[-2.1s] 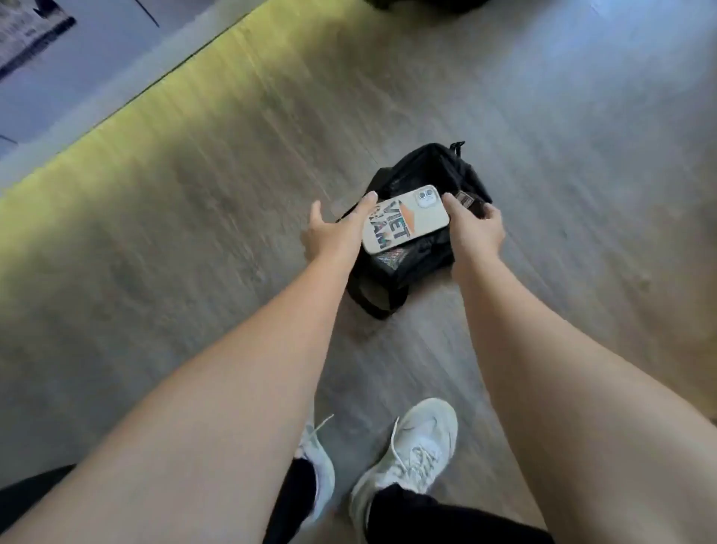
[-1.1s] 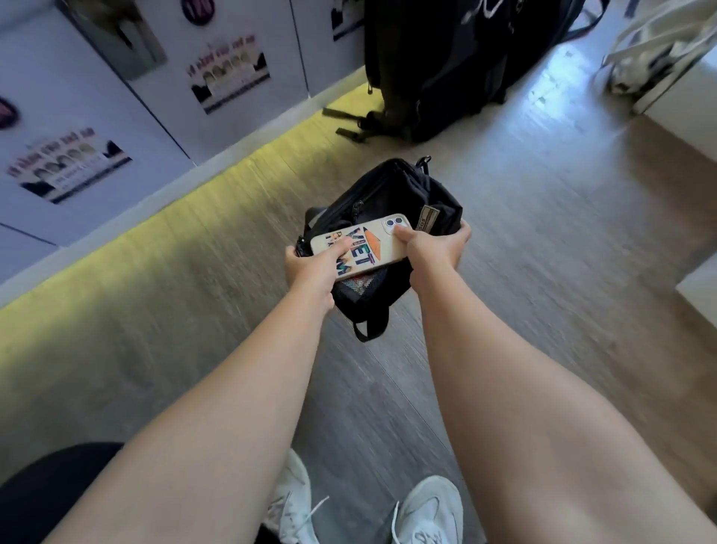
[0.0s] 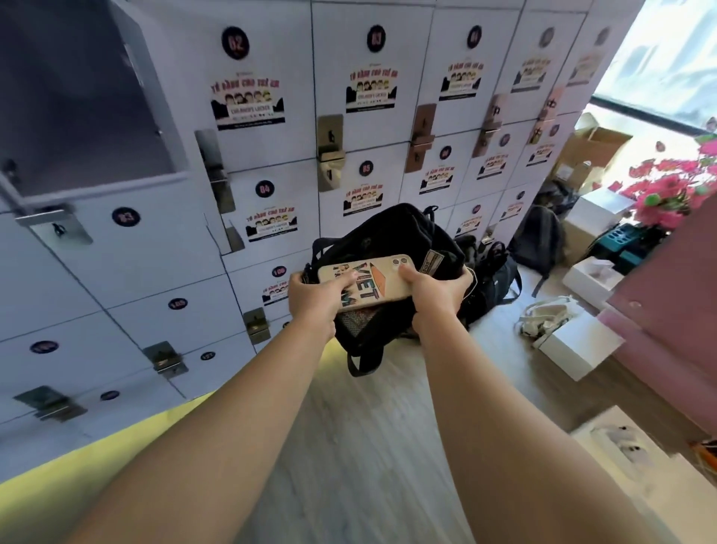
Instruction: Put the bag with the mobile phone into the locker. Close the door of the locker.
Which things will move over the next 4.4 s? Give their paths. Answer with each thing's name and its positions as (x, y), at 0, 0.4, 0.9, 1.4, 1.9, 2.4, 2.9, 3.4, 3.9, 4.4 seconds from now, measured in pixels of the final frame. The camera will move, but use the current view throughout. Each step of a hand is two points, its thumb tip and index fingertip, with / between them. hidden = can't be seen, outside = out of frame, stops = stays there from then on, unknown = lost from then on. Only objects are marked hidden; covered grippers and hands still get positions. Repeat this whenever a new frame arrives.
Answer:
black bag with mobile phone: (383, 278) (296, 298) outside outside (18, 97) (35, 113) outside outside (20, 118) (3, 104)
left hand: (358, 275)/(323, 273) (252, 300)/(203, 301) outside outside (19, 112)/outside (27, 120)/(28, 123) (19, 129)/outside (47, 198)/(40, 152) (43, 199)/(75, 167) (46, 173)/(65, 147)
right hand: (401, 263)/(451, 263) (318, 269)/(383, 249) outside/(119, 203) outside/(92, 117) (64, 99)/(122, 93) (109, 128)/(133, 117) (59, 78)/(62, 51) (34, 55)/(38, 23) (37, 64)/(35, 32) (74, 66)/(74, 38)

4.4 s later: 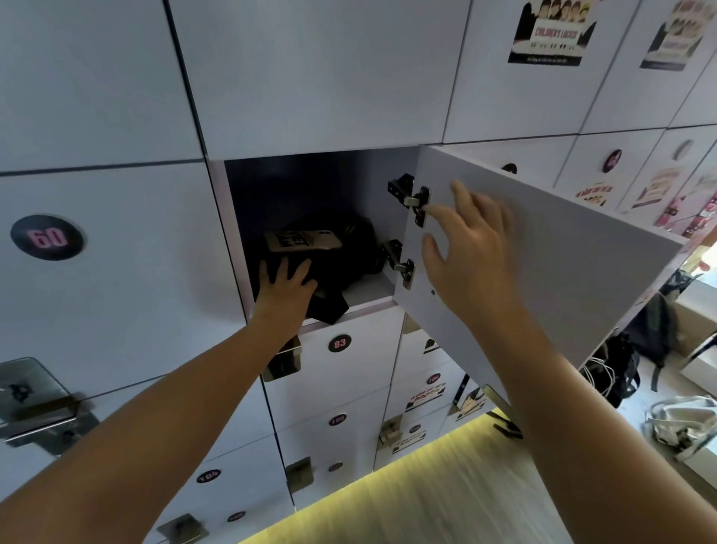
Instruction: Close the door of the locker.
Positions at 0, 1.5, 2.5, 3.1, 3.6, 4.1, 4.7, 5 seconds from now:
black bag with mobile phone: (317, 258) (281, 284) hidden hidden hidden hidden hidden hidden
white locker door number 61: (538, 275) (428, 314) (355, 270) (344, 240) (344, 239) (347, 232) stops
left hand: (293, 306)/(309, 276) (195, 325)/(180, 250) (194, 322)/(181, 248) (190, 323)/(165, 247) (190, 320)/(165, 246) (180, 273)/(127, 210) (62, 326)/outside (102, 348)/outside
right hand: (434, 235)/(437, 208) (421, 274)/(433, 248) (275, 290)/(323, 205) (240, 252)/(270, 187) (254, 252)/(267, 187) (247, 234)/(258, 168) (137, 267)/(137, 179) (186, 259)/(187, 178)

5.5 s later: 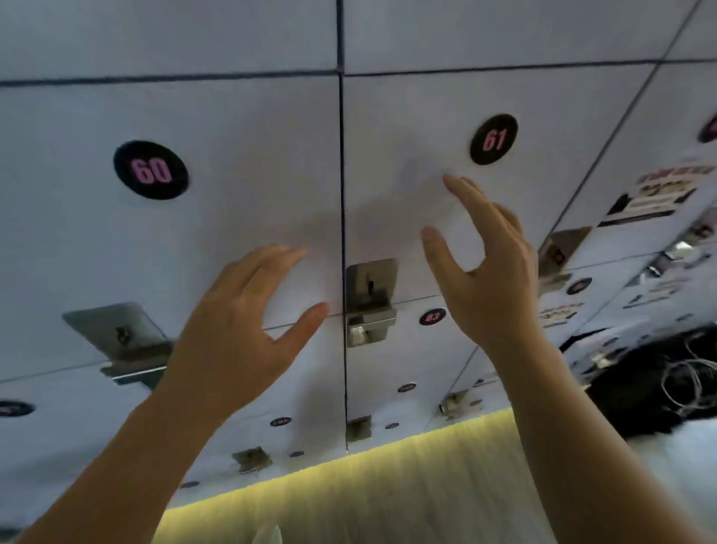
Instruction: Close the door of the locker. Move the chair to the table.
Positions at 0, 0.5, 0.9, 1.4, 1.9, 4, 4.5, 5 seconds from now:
left hand: (321, 306)/(299, 255) (358, 361)/(389, 302) outside/(489, 533) unknown
right hand: (429, 228)/(448, 177) (472, 347)/(536, 312) outside unknown

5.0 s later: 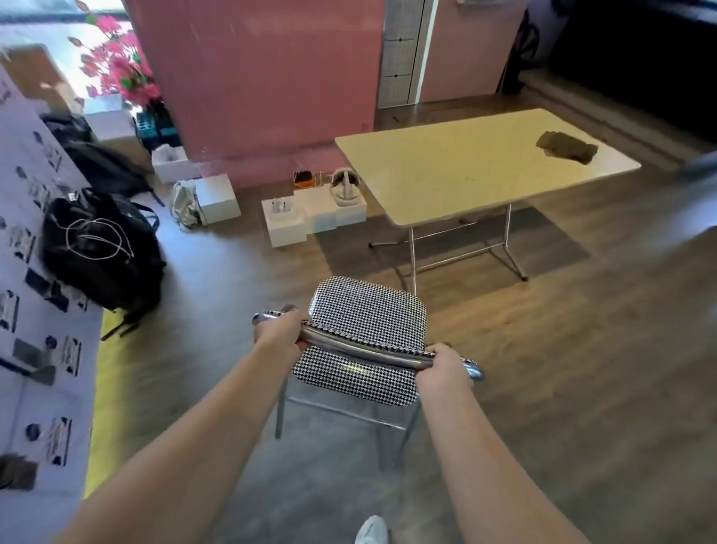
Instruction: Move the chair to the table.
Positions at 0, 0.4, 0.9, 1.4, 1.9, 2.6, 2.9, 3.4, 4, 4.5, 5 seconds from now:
houndstooth folding chair: (361, 345) (352, 292) (355, 291) (358, 300) stops
left hand: (313, 317)/(293, 321) (308, 251)/(297, 255) (304, 257)/(300, 254) (330, 197)/(315, 196) (449, 214)/(427, 158) unknown
right hand: (426, 352)/(439, 341) (390, 273)/(401, 278) (374, 273)/(389, 283) (403, 214)/(415, 205) (480, 223)/(528, 171) unknown

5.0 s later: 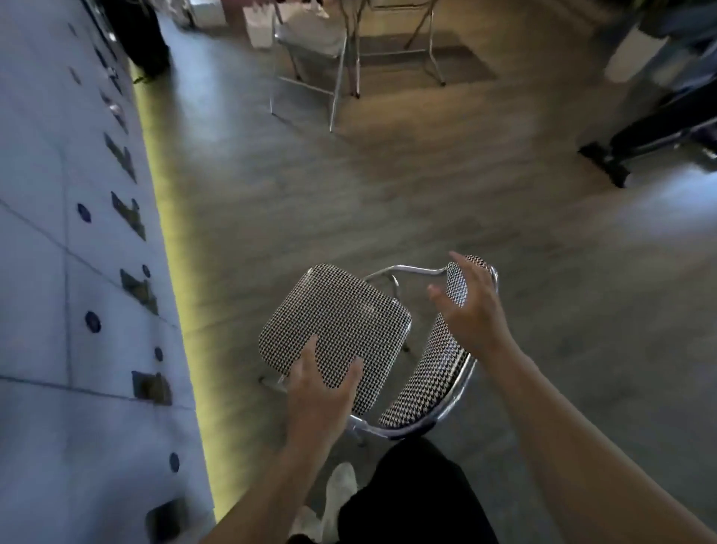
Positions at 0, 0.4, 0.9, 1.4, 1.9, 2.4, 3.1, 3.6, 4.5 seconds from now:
houndstooth folding chair: (370, 342) (370, 342) (368, 343) (359, 341) (345, 286) (365, 135) (409, 39) (415, 22) (403, 44)
left hand: (361, 358)/(315, 330) (399, 387)/(343, 382) (423, 386)/(406, 425) (409, 385)/(406, 386) (342, 256)/(334, 269) (356, 69)/(352, 78) outside outside outside
right hand: (429, 286)/(449, 252) (456, 295)/(470, 262) (464, 294)/(479, 273) (460, 288)/(462, 275) (423, 199)/(428, 200) (441, 51)/(449, 61) outside outside outside

